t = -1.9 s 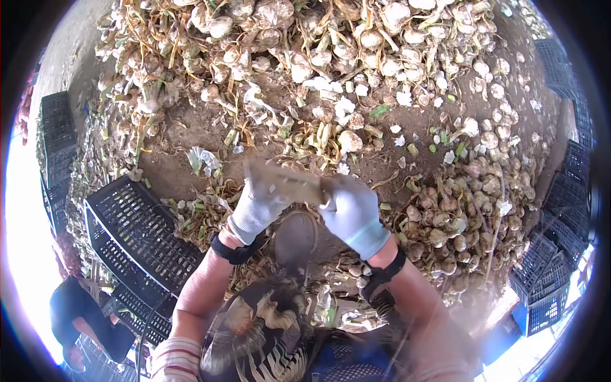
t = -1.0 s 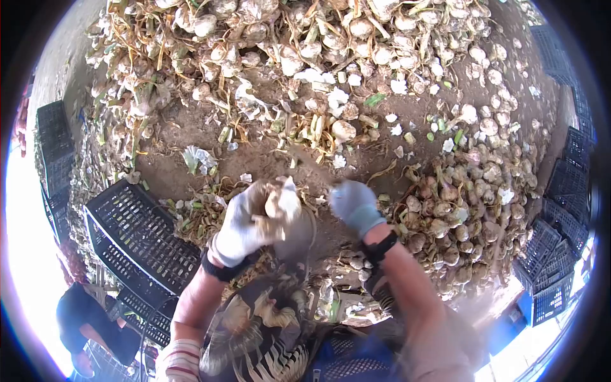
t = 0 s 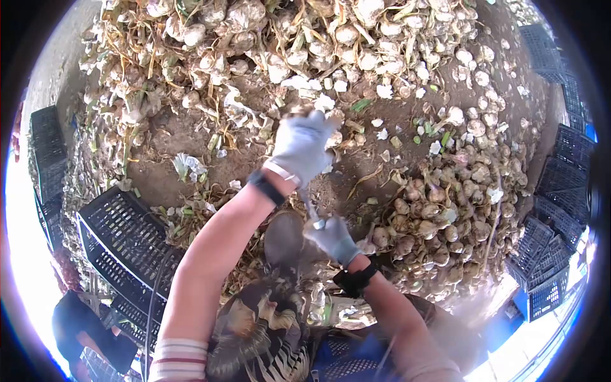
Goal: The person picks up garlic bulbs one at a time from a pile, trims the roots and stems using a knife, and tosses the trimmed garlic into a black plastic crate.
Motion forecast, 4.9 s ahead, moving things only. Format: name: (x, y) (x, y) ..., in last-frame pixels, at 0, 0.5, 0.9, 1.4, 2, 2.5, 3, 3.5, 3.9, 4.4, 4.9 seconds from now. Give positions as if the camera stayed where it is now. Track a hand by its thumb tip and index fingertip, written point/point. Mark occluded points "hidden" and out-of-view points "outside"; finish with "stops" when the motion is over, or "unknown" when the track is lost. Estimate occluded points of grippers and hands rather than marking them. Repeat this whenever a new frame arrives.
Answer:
cleaver knife: (309, 205) (318, 176) (326, 144) (264, 171) (315, 148) (296, 154) (509, 42) (378, 62) (346, 144) (349, 148) (295, 188)
garlic bulb: hidden hidden (209, 99) (273, 152) (280, 175) (368, 167) hidden hidden hidden hidden hidden
garlic bulb: hidden hidden hidden hidden hidden hidden hidden hidden (305, 157) (310, 172) (305, 167)
left hand: (324, 145)/(326, 126) (383, 152)/(389, 115) (218, 110)/(206, 102) (271, 172)/(267, 149) (283, 192)/(284, 163) (344, 203)/(365, 168) outside (325, 122)/(334, 104) (306, 159)/(302, 151) (320, 195)/(314, 162) (301, 193)/(294, 162)
right hand: (304, 230)/(306, 230) (299, 226)/(301, 220) (307, 180)/(308, 175) (304, 172)/(302, 164) (331, 176)/(331, 171) (318, 192)/(320, 187) (470, 36)/(467, 41) (367, 73)/(375, 62) (336, 164)/(342, 145) (333, 183)/(332, 170) (333, 200)/(334, 188)

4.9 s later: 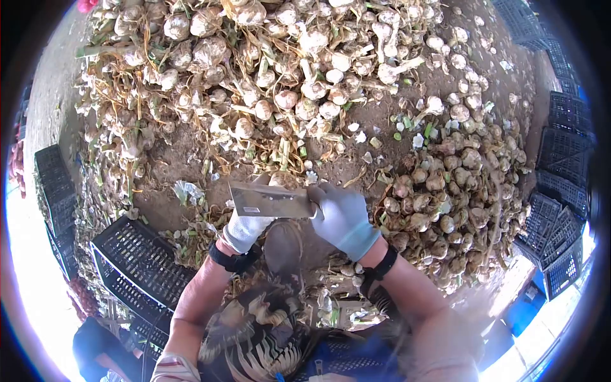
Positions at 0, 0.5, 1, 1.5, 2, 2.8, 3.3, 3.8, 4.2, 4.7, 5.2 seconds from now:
cleaver knife: (275, 202) (319, 186) (324, 186) (339, 153) (263, 193) (316, 172) (345, 154) (347, 136) (334, 132) (281, 199) (285, 175)
garlic bulb: (283, 180) (291, 214) (274, 188) hidden hidden hidden hidden hidden hidden hidden hidden
garlic bulb: (244, 128) (244, 128) (244, 128) (248, 135) (272, 173) (257, 178) hidden hidden hidden hidden hidden
garlic bulb: (264, 110) (264, 110) (264, 110) (264, 110) (264, 110) (264, 110) (264, 110) (272, 126) (292, 170) (294, 179) (292, 193)
left hand: (281, 205)/(273, 177) (299, 230)/(292, 190) (293, 226)/(302, 220) (251, 149)/(239, 126) (264, 197)/(257, 163) (269, 206)/(278, 194) (271, 130)/(260, 100) (275, 142)/(268, 112) (299, 189)/(299, 160) (292, 202)/(289, 171) (296, 209)/(305, 196)
right hand: (312, 208)/(311, 197) (327, 202)/(327, 194) (327, 208)/(328, 202) (318, 189)/(319, 186) (302, 200)/(304, 192) (332, 207)/(335, 201) (326, 187)/(328, 185) (320, 170)/(321, 165) (308, 175)/(305, 162) (324, 202)/(321, 194) (323, 194)/(322, 185)

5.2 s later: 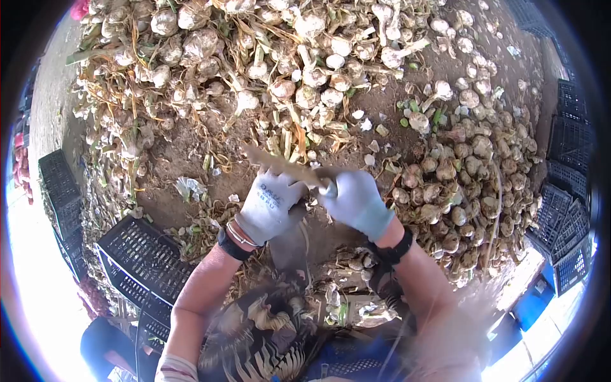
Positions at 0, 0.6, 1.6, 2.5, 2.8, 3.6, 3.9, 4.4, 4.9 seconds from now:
cleaver knife: (286, 167) (353, 135) (324, 142) (366, 135) (365, 106) (288, 185) (347, 162) (292, 165) (332, 160)
garlic bulb: (246, 99) (248, 97) (278, 159) hidden hidden hidden hidden hidden hidden
pinkish garlic bulb: (282, 89) (282, 89) (282, 89) (282, 89) (316, 148) (298, 164) (308, 179) (277, 176) (400, 187)
left hand: (298, 203)/(307, 189) (261, 115)/(238, 98) (285, 183)/(284, 156) (286, 103)/(275, 84) (307, 159)/(316, 122) (293, 187)/(291, 157) (312, 199)/(310, 168) (283, 206)/(294, 197) (374, 177)/(402, 159)
right hand: (326, 186)/(326, 177) (331, 173)/(331, 167) (343, 169)/(345, 165) (345, 172)/(345, 169) (336, 143)/(334, 134) (330, 185)/(326, 176) (340, 177)/(343, 165) (329, 185)/(329, 177) (337, 200)/(326, 195)

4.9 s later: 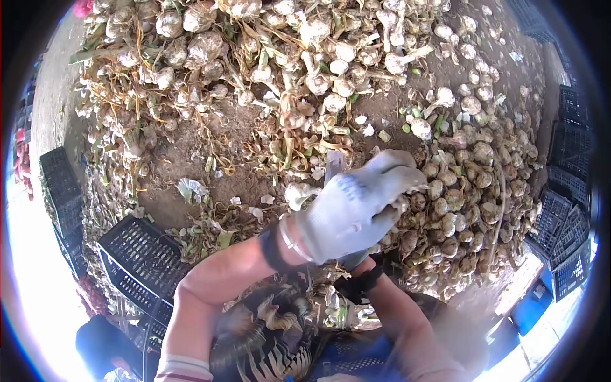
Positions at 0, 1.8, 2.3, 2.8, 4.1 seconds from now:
cleaver knife: (334, 165) (336, 147) (350, 173) (425, 159) (291, 181)
garlic bulb: hidden (293, 209) (264, 166) hidden hidden
left hand: (376, 185)/(404, 168) (301, 222)/(305, 188) (280, 175)/(280, 158) (311, 187)/(321, 153) (295, 194)/(290, 167)
right hand: (339, 205)/(327, 199) (349, 180)/(350, 171) (344, 201)/(340, 200) (385, 180)/(387, 173) (330, 189)/(332, 181)

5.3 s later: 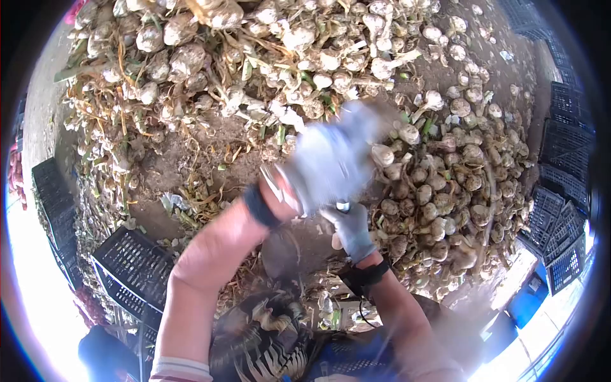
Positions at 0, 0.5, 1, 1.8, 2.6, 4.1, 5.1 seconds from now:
cleaver knife: (343, 204) (347, 129) (283, 202) (304, 194) hidden (333, 185) (330, 198)
garlic bulb: hidden (299, 158) (291, 174) (282, 208) (473, 230) hidden hidden
garlic bulb: hidden hidden hidden hidden hidden (305, 184) (297, 207)
left hand: (354, 154)/(376, 117) (304, 176)/(298, 146) (286, 197)/(280, 163) (273, 224)/(286, 197) (352, 184)/(366, 148) (306, 203)/(306, 175) (302, 226)/(308, 200)
right hand: (325, 208)/(325, 202) (319, 172)/(320, 162) (330, 200)/(327, 191) (326, 200)/(326, 195) (332, 207)/(333, 201) (326, 198)/(322, 182) (328, 204)/(329, 194)

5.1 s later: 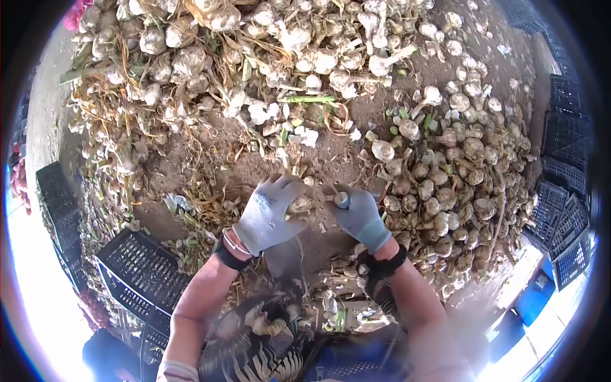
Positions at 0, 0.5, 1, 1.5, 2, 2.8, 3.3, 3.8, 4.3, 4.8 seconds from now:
cleaver knife: (331, 194) (313, 164) (343, 141) (354, 126) (283, 196) (330, 169) (370, 156) (370, 151) (372, 151) (373, 147)
garlic bulb: (298, 202) (361, 181) hidden hidden hidden hidden hidden hidden hidden hidden
garlic bulb: hidden hidden hidden (298, 171) (293, 176) (419, 213) hidden hidden hidden hidden
left hand: (303, 221)/(308, 195) (340, 203)/(363, 178) (256, 134)/(251, 114) (299, 192)/(297, 155) (296, 203)/(287, 175) (364, 213)/(384, 181) (296, 109)/(291, 91) (276, 138)/(277, 128) (331, 126)/(332, 104) (307, 197)/(316, 177)
right hand: (329, 200)/(331, 190) (330, 210)/(327, 208) (332, 184)/(331, 177) (315, 172)/(310, 160) (328, 198)/(321, 189) (332, 203)/(332, 196) (349, 184)/(352, 179) (349, 182)/(352, 177) stops

